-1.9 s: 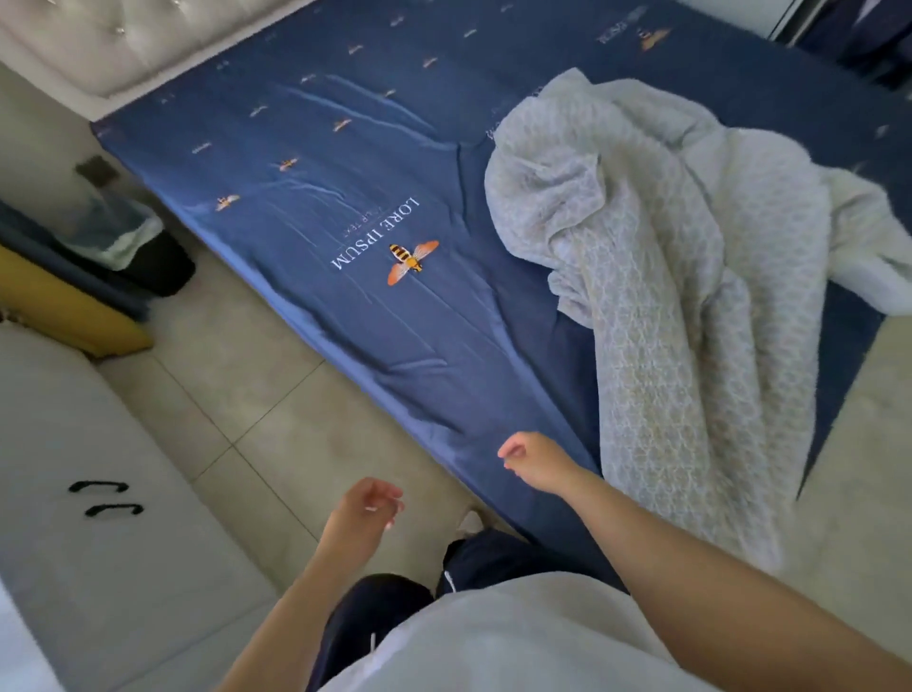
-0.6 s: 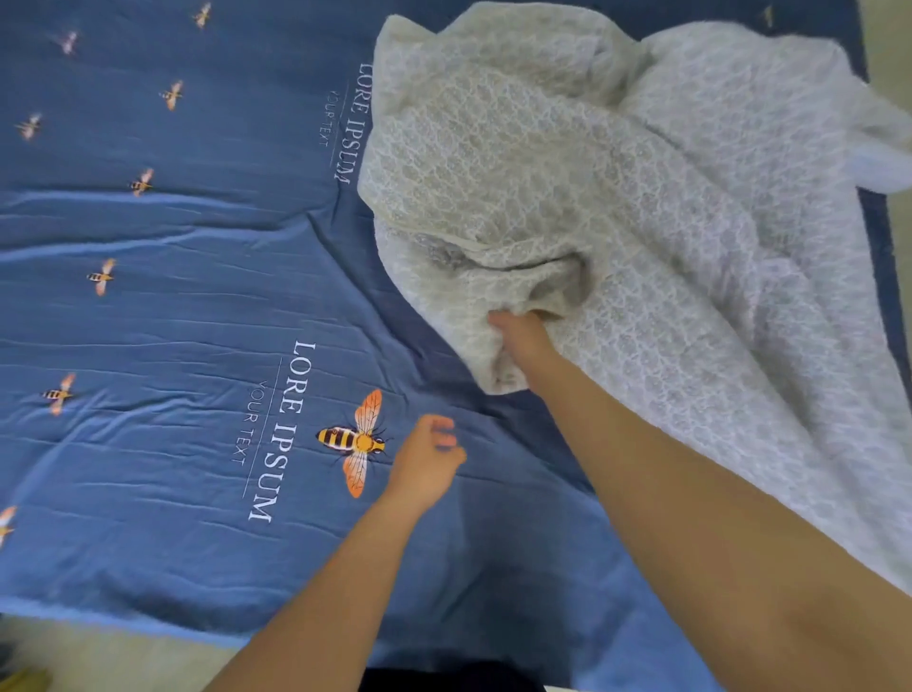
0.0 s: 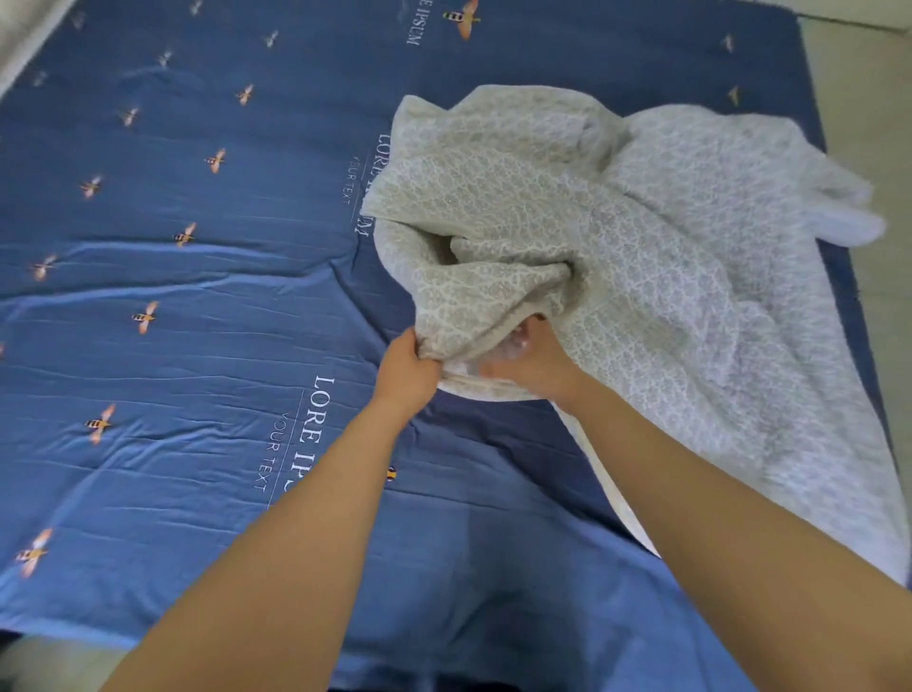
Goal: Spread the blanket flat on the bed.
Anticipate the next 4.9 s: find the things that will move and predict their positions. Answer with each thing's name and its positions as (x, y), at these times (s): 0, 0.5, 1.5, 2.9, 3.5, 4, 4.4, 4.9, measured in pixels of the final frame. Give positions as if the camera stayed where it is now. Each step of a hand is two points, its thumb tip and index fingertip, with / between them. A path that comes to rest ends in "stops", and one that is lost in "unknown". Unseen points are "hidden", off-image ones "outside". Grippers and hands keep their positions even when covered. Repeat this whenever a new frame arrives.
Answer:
light grey patterned blanket: (656, 278) (546, 308) (370, 325) (449, 331) (473, 397) (421, 426) (415, 399) (423, 410)
left hand: (432, 358)/(441, 332) (127, 313)/(179, 262) (107, 439)/(103, 411) (220, 419)/(245, 410) (231, 479)/(255, 477) (212, 566)/(226, 557) (208, 446)/(222, 449) (246, 484)/(231, 500)
right hand: (466, 364)/(502, 324) (344, 388)/(370, 365) (241, 412)/(244, 403) (384, 357)/(382, 350) (465, 555)/(483, 535) (340, 462)/(346, 463) (292, 367)/(297, 367) (370, 443)/(396, 444)

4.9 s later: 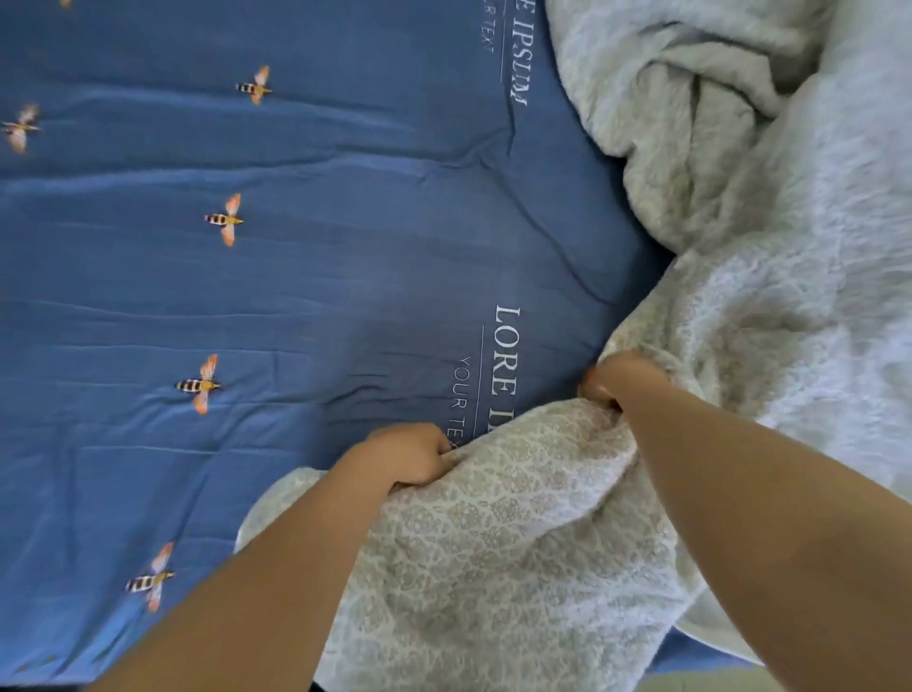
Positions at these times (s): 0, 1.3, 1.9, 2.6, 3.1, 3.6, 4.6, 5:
light grey patterned blanket: (741, 350) (242, 300) (428, 265) (505, 293) (354, 225) (45, 26) outside outside
left hand: (466, 458)/(443, 478) outside (204, 149)/(169, 191) (319, 164)/(319, 184) outside outside outside outside
right hand: (591, 391)/(611, 389) (100, 55)/(125, 32) (470, 93)/(508, 176) (511, 211)/(567, 214) (332, 185)/(359, 199) outside outside outside

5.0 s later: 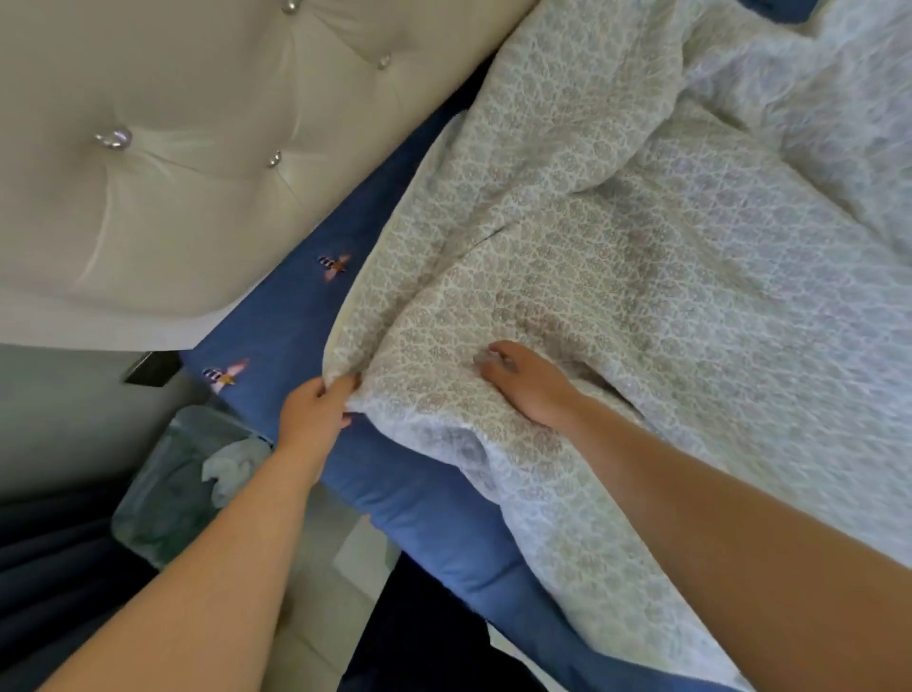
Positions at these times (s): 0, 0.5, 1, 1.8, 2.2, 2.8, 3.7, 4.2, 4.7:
light grey patterned blanket: (670, 293) (596, 327) (484, 320) (551, 395) (586, 435) (608, 397) (472, 385) (489, 340) (471, 359)
left hand: (357, 372)/(359, 385) (256, 435)/(224, 413) (291, 483)/(292, 469) (271, 496)/(246, 505) (316, 514)/(334, 504) (239, 474)/(221, 440) (290, 369)/(287, 337) (328, 355)/(322, 315) (228, 403)/(249, 402)
right hand: (472, 354)/(483, 348) (420, 409)/(444, 379) (312, 486)/(336, 396) (401, 599)/(425, 553) (462, 562)/(468, 585) (425, 426)/(425, 418) (328, 291)/(325, 275) (424, 220)/(394, 175) (343, 280)/(343, 274)

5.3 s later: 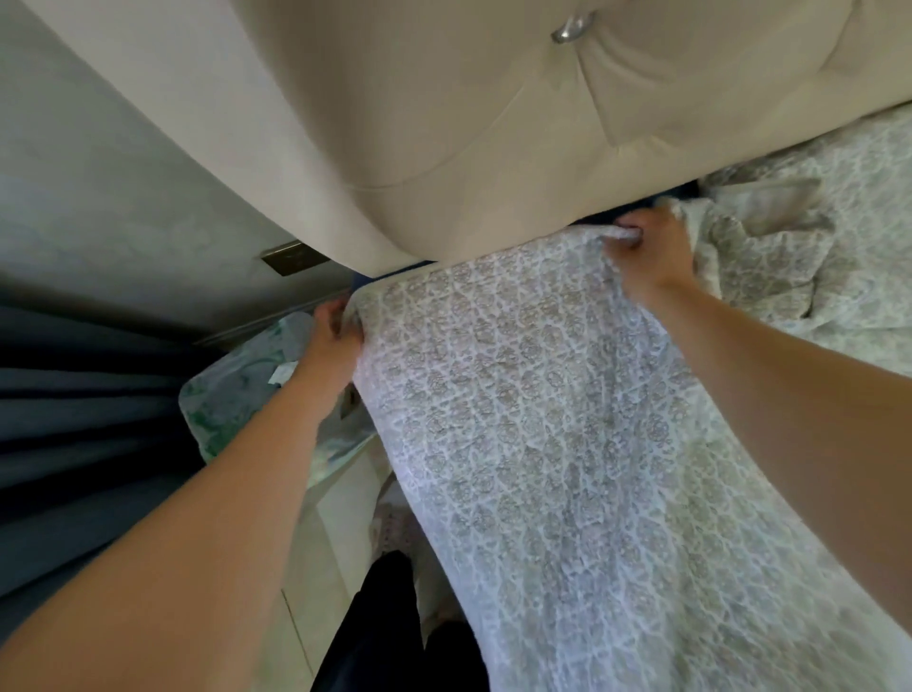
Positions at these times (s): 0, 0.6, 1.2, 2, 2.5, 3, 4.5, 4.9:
light grey patterned blanket: (656, 414) (706, 427) (793, 436) (790, 415) (799, 397) (743, 408) (724, 475) (783, 559)
left hand: (361, 315)/(363, 313) (450, 340)/(460, 314) (707, 265)/(726, 246) (699, 292)/(698, 247) (717, 268)/(739, 217) (643, 288)/(648, 246) (325, 316)/(296, 292) (556, 628)/(586, 609)
right hand: (612, 240)/(609, 246) (692, 231)/(685, 206) (839, 260)/(820, 219) (857, 249)/(849, 240) outside (730, 247)/(760, 183) (471, 392)/(487, 333) (683, 604)/(718, 567)

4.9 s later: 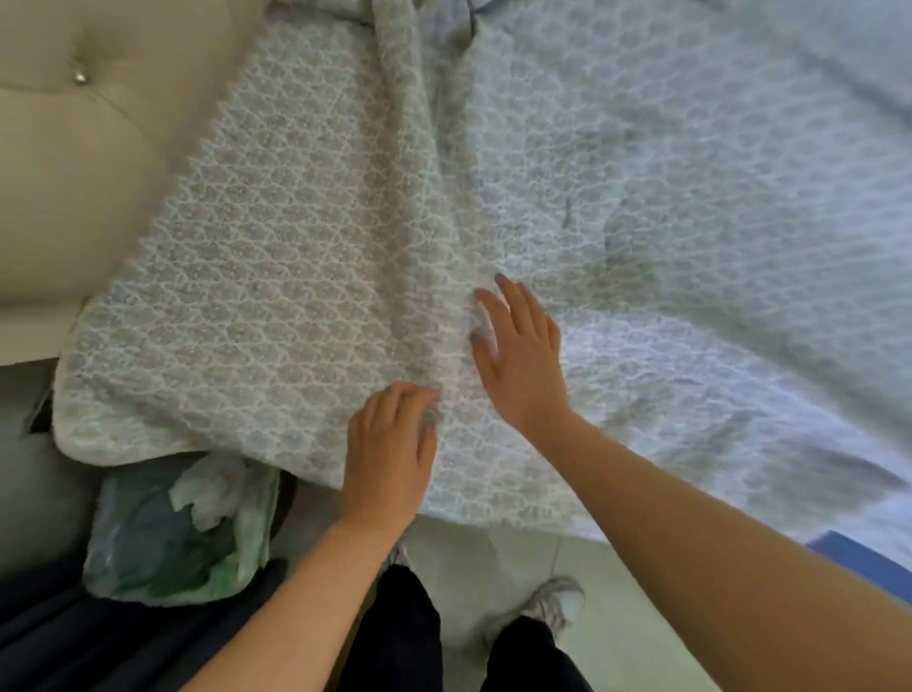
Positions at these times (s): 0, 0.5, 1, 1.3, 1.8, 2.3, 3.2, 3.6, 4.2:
light grey patterned blanket: (542, 250) (702, 346) (737, 357) (721, 370) (815, 391) outside outside outside outside
left hand: (429, 426)/(434, 396) (592, 557)/(612, 525) (675, 535)/(701, 501) (674, 562)/(687, 547) (806, 616)/(812, 601) outside outside outside outside
right hand: (480, 332)/(482, 291) (716, 599)/(722, 538) (751, 497)/(763, 485) (777, 543)/(746, 522) (903, 599)/(898, 588) outside outside outside outside

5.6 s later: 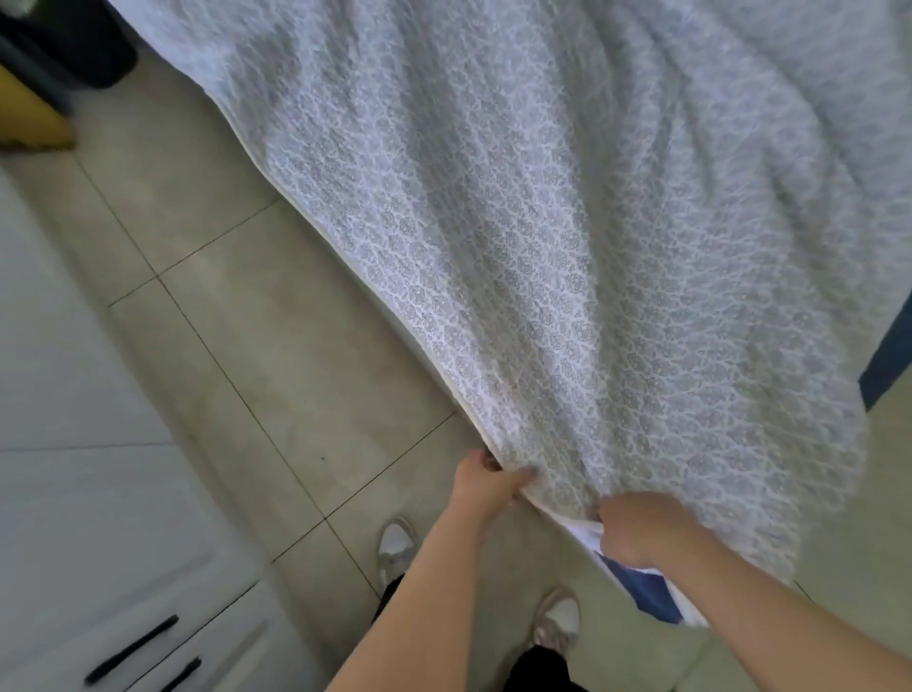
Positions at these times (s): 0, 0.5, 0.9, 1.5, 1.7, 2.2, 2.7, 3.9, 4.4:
light grey patterned blanket: (570, 228) (586, 228) (590, 254) (705, 371) (716, 394) (695, 365) (807, 307) (765, 176) (877, 150)
left hand: (540, 467)/(519, 462) (419, 404)/(429, 427) (573, 493)/(535, 489) (709, 626)/(706, 623) outside/(708, 666) outside (906, 545)/outside (875, 301)/(859, 282) outside
right hand: (614, 532)/(606, 522) (632, 556)/(624, 542) (674, 516)/(668, 506) (860, 602)/(804, 562) (874, 636)/(818, 601) (804, 640)/(809, 615) outside (900, 110)/(862, 136) outside

